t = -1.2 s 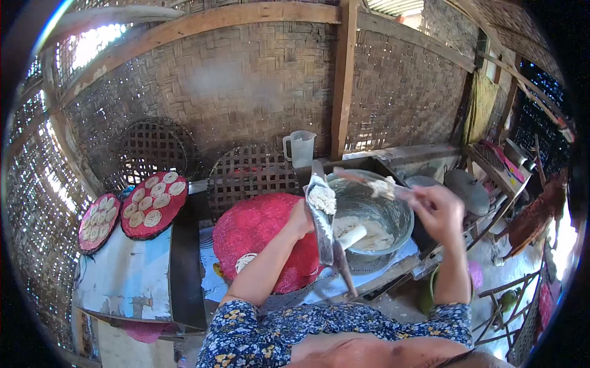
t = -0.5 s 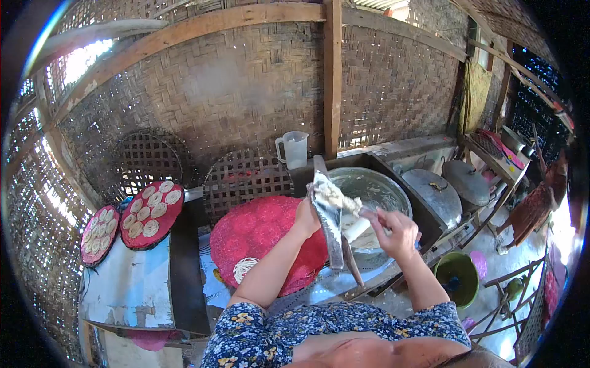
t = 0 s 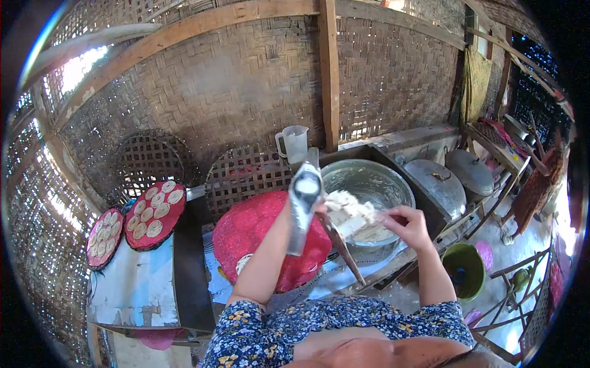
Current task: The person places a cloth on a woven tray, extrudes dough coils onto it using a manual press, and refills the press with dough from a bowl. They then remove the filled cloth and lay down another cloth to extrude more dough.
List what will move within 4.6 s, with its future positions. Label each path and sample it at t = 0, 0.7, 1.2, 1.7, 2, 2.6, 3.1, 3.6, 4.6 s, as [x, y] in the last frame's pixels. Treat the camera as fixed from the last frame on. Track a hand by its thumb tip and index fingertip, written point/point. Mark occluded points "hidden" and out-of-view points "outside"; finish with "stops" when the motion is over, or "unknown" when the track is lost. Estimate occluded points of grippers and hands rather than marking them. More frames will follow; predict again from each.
metal dough press barrel with handles: [305, 191] [265, 200] [238, 194] [305, 247] [322, 245] [195, 233] [241, 253] [271, 243] [274, 229]
wooden dough press plunger with handles: [332, 230] [297, 263] [307, 225] [320, 197] [311, 189] [281, 207] [310, 223] [280, 224] [285, 209]
dough-covered wooden spatula: [360, 211] [334, 238] [348, 238] [351, 216] [344, 217] [364, 223] hidden hidden hidden
left hand: [314, 187]/[316, 178] [265, 218]/[271, 208] [256, 205]/[256, 190] [323, 226]/[312, 214] [330, 227]/[326, 226] [236, 222]/[213, 210] [264, 256]/[254, 212] [285, 262]/[275, 237] [200, 185]/[223, 164]
right hand: [388, 218]/[389, 212] [364, 237]/[367, 226] [380, 249]/[382, 241] [373, 239]/[375, 237] [365, 241]/[368, 238] [377, 211]/[371, 202] [335, 229]/[296, 211] [301, 265]/[281, 235] [331, 222]/[322, 241]

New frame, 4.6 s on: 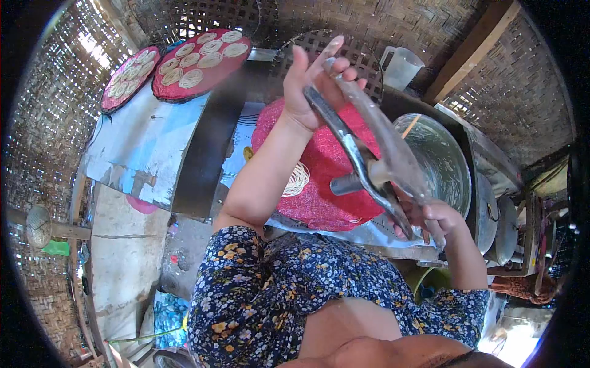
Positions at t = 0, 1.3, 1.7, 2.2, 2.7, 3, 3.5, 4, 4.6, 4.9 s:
metal dough press barrel with handles: [362, 170] [328, 159] [354, 166] [351, 162] [396, 143] [385, 159] [387, 165] [393, 155] [402, 161] [409, 169]
wooden dough press plunger with handles: [395, 156] [362, 161] [383, 172] [380, 175] [418, 151] [413, 161] [406, 164] [417, 160] [426, 169] [433, 182]
left hand: [290, 48]/[340, 39] [207, 58]/[265, 15] [268, 62]/[332, 41] [356, 153]/[360, 159] [341, 179]/[340, 163] [315, 61]/[359, 76] [325, 62]/[362, 58] [319, 42]/[367, 35] [320, 36]/[377, 32] [352, 63]/[400, 62]
right hand: [429, 212]/[393, 210] [404, 237]/[392, 193] [415, 249]/[409, 208] [413, 238]/[408, 200] [429, 218]/[419, 190] [433, 229]/[414, 204] [427, 203]/[412, 209] [433, 216]/[428, 209] [437, 227]/[430, 198] [443, 238]/[440, 211]

